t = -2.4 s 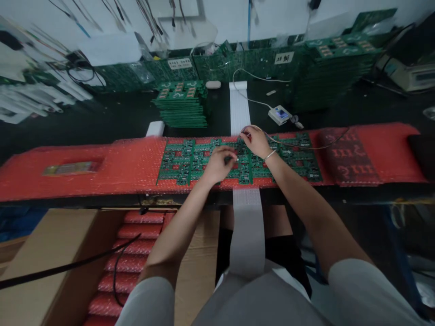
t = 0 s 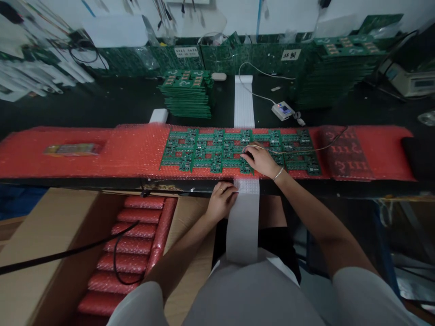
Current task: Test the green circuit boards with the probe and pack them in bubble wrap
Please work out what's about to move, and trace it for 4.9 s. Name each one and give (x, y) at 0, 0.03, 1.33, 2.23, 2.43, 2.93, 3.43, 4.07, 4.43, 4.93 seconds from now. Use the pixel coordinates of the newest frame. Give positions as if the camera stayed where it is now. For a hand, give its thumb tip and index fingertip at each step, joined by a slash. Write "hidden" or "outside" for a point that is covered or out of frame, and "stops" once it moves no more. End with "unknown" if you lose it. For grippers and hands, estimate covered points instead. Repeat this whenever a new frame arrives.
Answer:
white test probe cable: (250, 146) (250, 146) (254, 142) (236, 136) (236, 137) (235, 137) (236, 136) (241, 133) (248, 126) (248, 125)
left hand: (237, 193)/(239, 192) (237, 192)/(239, 192) (241, 165)/(243, 167) (244, 185)/(246, 183) (244, 193)/(243, 192) (241, 196)/(241, 190) (239, 193)/(241, 192) (228, 175)/(230, 177) (227, 142)/(229, 144) (227, 142)/(229, 145)
right hand: (241, 155)/(243, 156) (241, 154)/(243, 156) (245, 150)/(246, 152) (231, 149)/(227, 151) (231, 150)/(227, 152) (231, 151)/(228, 152) (232, 151)/(231, 152) (235, 145)/(233, 146) (239, 139)/(238, 139) (239, 139)/(238, 139)

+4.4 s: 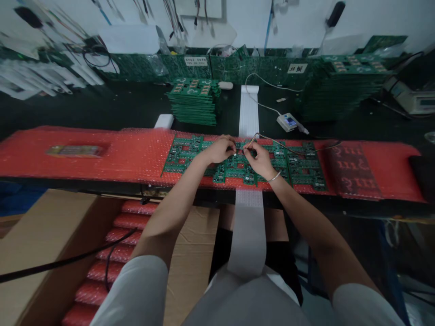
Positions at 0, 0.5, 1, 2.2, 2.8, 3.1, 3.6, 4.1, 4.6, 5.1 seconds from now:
white test probe cable: (254, 137) (255, 137) (254, 137) (229, 128) stops
left hand: (232, 152)/(234, 153) (232, 152)/(233, 155) (238, 165)/(237, 156) (243, 213)/(244, 204) (247, 207)/(248, 202) (253, 227)/(254, 217) (247, 224)/(252, 222) (247, 207)/(250, 204) (247, 205)/(248, 203) (245, 206)/(247, 208)
right hand: (245, 149)/(244, 150) (245, 150)/(244, 150) (242, 146)/(241, 147) (217, 137)/(221, 139) stops

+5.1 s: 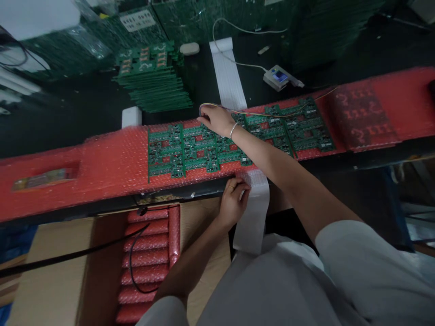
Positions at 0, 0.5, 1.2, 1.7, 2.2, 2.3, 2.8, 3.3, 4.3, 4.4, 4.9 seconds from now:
white test probe cable: (207, 104) (207, 101) (206, 101) (209, 137) (209, 139) (209, 140) (208, 136) stops
left hand: (247, 190)/(250, 191) (200, 135)/(202, 138) (199, 141)/(208, 135) (181, 156)/(190, 143) (192, 186)/(199, 179) (203, 187)/(210, 181) (250, 192)/(250, 190) (251, 188)/(254, 187) (252, 188)/(252, 187) (251, 187)/(252, 187) (226, 180)/(229, 180)
right hand: (198, 118)/(202, 118) (196, 113)/(202, 116) (195, 111)/(203, 116) (196, 152)/(205, 153) (199, 156)/(204, 155) (198, 156)/(204, 155) (198, 154)/(205, 153) (199, 153)/(206, 152) (199, 149)/(205, 150) stops

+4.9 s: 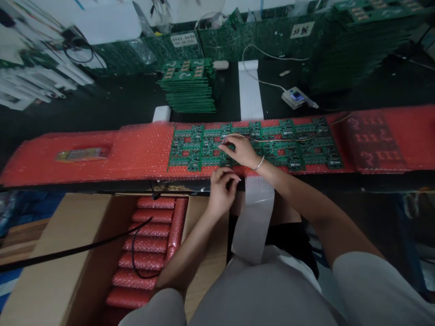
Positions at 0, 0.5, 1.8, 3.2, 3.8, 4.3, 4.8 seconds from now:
white test probe cable: (228, 136) (228, 136) (210, 135) (211, 131) (226, 122) stops
left hand: (237, 179)/(239, 180) (221, 164)/(223, 165) (226, 175)/(226, 167) (262, 192)/(264, 193) (205, 140)/(207, 142) (206, 141)/(207, 142) (210, 149)/(211, 142)
right hand: (218, 146)/(223, 148) (218, 146)/(223, 149) (207, 149)/(206, 152) (207, 147)/(209, 148) (222, 136)/(222, 137) stops

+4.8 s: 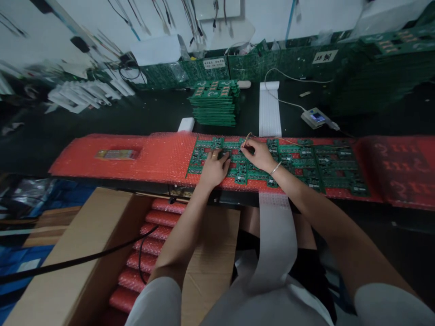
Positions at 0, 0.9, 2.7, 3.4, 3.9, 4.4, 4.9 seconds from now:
white test probe cable: (247, 136) (245, 127) (216, 127) (220, 125) stops
long white label strip: (275, 202) (283, 206) (275, 203) (280, 209) (279, 208) (279, 210) (274, 206)
left hand: (229, 160)/(230, 154) (279, 210)/(281, 207) (277, 215)/(280, 214) (281, 210)/(283, 210) (275, 216)/(285, 212) (279, 212)/(283, 214) (218, 162)/(220, 164)
right hand: (242, 148)/(241, 149) (232, 140)/(235, 139) (208, 138)/(212, 139) (212, 134)/(215, 135) stops

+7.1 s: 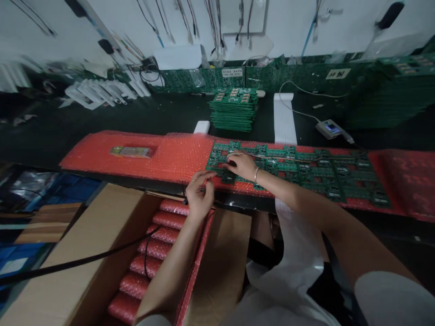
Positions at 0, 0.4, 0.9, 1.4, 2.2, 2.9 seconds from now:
long white label strip: (289, 214) (289, 214) (289, 214) (294, 221) (295, 223) (295, 218)
left hand: (209, 178)/(216, 175) (214, 180)/(222, 178) (282, 230)/(295, 228) (293, 238)/(286, 237) (300, 218)/(305, 218) (227, 175)/(229, 176)

